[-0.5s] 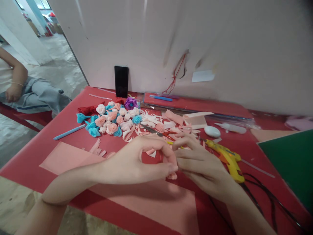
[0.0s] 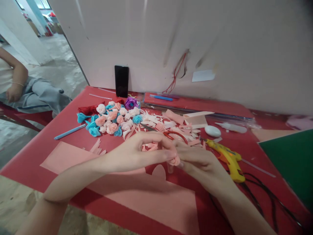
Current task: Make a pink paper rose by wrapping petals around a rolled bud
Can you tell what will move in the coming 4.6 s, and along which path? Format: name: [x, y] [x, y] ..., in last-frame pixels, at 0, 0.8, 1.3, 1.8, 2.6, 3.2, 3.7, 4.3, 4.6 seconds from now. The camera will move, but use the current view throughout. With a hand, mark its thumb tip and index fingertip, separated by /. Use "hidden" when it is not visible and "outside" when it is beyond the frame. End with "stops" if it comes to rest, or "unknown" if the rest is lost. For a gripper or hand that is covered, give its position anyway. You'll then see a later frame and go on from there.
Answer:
pink paper rose bud: [175, 160] [175, 159] [174, 160] [171, 159] [167, 158] [169, 158] stops
left hand: [178, 153]/[175, 163] [180, 156]/[177, 162] [180, 157]/[179, 161] [147, 142]/[153, 149] [115, 160]/[117, 157] [114, 157]/[115, 157] [114, 157]/[116, 158] [110, 149]/[109, 155] [107, 146]/[106, 150]
right hand: [172, 159]/[171, 175] [170, 160]/[170, 175] [172, 155]/[172, 171] [173, 157]/[173, 169] [171, 156]/[165, 168] [170, 156]/[172, 172] [172, 156]/[171, 171] [171, 156]/[168, 168] [171, 155]/[170, 168]

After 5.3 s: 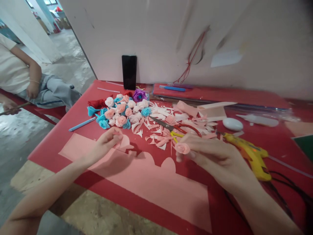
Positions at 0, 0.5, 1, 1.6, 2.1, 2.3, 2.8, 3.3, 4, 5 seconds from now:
pink paper rose bud: [183, 149] [178, 146] [182, 141] [189, 141] [184, 152] [187, 158] [189, 169] [194, 175] [163, 158] [190, 174]
pink paper petal: [123, 142] [158, 137] [162, 135] [170, 146] [173, 151] [180, 156] [183, 170] [186, 174] hidden hidden
left hand: [123, 134]/[120, 138] [150, 128]/[154, 130] [158, 138]/[157, 141] [163, 146]/[166, 135] [168, 160]/[164, 159] [172, 171]/[169, 170] [168, 170]/[167, 170] [161, 153]/[160, 157] [148, 159]/[148, 159] [146, 158]/[147, 165]
right hand: [180, 150]/[177, 161] [175, 148]/[167, 152] [181, 147]/[174, 150] [188, 148]/[181, 149] [188, 156]/[180, 158] [189, 161]/[187, 167] [191, 171]/[191, 181] [194, 176]/[195, 188] [160, 155]/[161, 166] [182, 169]/[174, 175]

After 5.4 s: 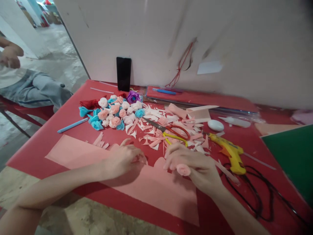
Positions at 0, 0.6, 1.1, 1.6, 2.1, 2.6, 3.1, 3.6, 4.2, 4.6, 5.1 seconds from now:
pink paper rose bud: [183, 170] [180, 156] [201, 147] [202, 150] [200, 151] [196, 144] [197, 132] [199, 134] [195, 137] [194, 140] [197, 139]
left hand: [140, 160]/[144, 164] [184, 141]/[186, 143] [190, 143]/[209, 146] [191, 151]/[214, 152] [198, 154]/[205, 160] [198, 147]/[202, 149] [189, 136]/[197, 134] [190, 139]/[199, 142] [186, 140]/[189, 145] [184, 142]/[189, 146] [192, 144]/[193, 147]
right hand: [178, 167]/[170, 175] [179, 154]/[168, 161] [190, 144]/[181, 160] [191, 145]/[175, 161] [192, 146]/[172, 156] [190, 144]/[178, 141] [187, 141]/[176, 135] [187, 143]/[176, 143] [184, 143]/[172, 142] [183, 145]/[170, 150] [185, 145]/[173, 148]

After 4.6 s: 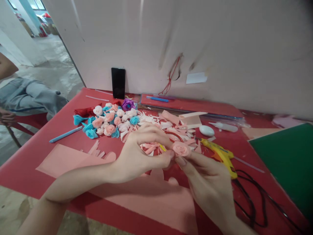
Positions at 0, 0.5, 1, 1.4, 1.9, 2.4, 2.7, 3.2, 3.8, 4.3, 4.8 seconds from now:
pink paper rose bud: [181, 149] [183, 148] [185, 146] [187, 146] [186, 148] [185, 149] [186, 150] [186, 155] [185, 161] [180, 153] [176, 142]
left hand: [172, 151]/[177, 156] [179, 154]/[180, 157] [180, 152]/[177, 147] [187, 154]/[181, 153] [185, 154]/[178, 156] [182, 150]/[176, 154] [182, 155]/[177, 157] [182, 162]/[179, 151] [183, 172]/[191, 169] [180, 163]/[189, 161] [178, 150]/[182, 153]
right hand: [172, 154]/[160, 160] [173, 155]/[163, 158] [176, 155]/[164, 156] [175, 156]/[171, 147] [173, 154]/[168, 144] [173, 155]/[164, 161] [174, 158]/[165, 165] [178, 166]/[169, 174] [180, 173]/[176, 189] [176, 163]/[171, 179] [183, 154]/[184, 155]

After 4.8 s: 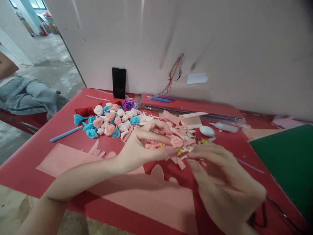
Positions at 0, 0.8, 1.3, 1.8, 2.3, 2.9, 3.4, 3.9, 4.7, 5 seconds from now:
pink paper rose bud: [177, 142] [181, 148] [186, 144] [187, 149] [184, 150] [187, 155] [188, 167] [188, 171] [185, 191] [185, 180]
left hand: [179, 150]/[183, 153] [183, 154]/[187, 156] [180, 150]/[173, 142] [170, 150]/[185, 154] [182, 155]/[183, 157] [182, 162]/[190, 163] [180, 173]/[195, 171] [178, 175]/[195, 176] [180, 162]/[197, 149] [180, 157]/[174, 153]
right hand: [184, 154]/[185, 155] [180, 154]/[176, 155] [181, 148]/[182, 156] [181, 151]/[184, 161] [180, 153]/[180, 158] [187, 162]/[181, 168] [183, 173]/[167, 181] [184, 176]/[166, 178] [179, 177]/[171, 183] [178, 166]/[174, 169]

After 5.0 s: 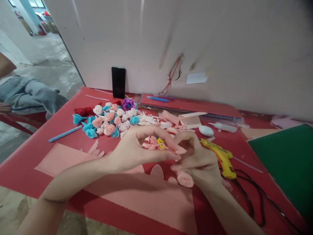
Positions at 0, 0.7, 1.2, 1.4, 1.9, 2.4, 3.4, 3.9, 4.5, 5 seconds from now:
pink paper rose bud: [185, 180] [182, 174] [186, 170] [186, 170] [183, 164] [182, 158] [180, 149] [186, 141] [181, 148] [181, 149]
pink paper petal: [179, 150] [184, 155] [186, 160] [186, 160] [184, 155] [179, 153] [174, 147] [177, 147] [181, 159] [181, 160]
left hand: [180, 157]/[175, 153] [182, 159]/[192, 160] [181, 167]/[193, 169] [185, 172]/[192, 170] [180, 168]/[184, 166] [180, 165]/[187, 159] [180, 153]/[182, 152] [178, 146]/[176, 143] [180, 154]/[173, 151] [182, 155]/[175, 154]
right hand: [178, 166]/[174, 169] [177, 166]/[176, 163] [176, 162]/[174, 175] [177, 164]/[172, 173] [176, 161]/[175, 157] [178, 158]/[179, 156] [176, 153]/[179, 151] [182, 148]/[185, 146] [173, 153]/[175, 156] [172, 154]/[177, 161]

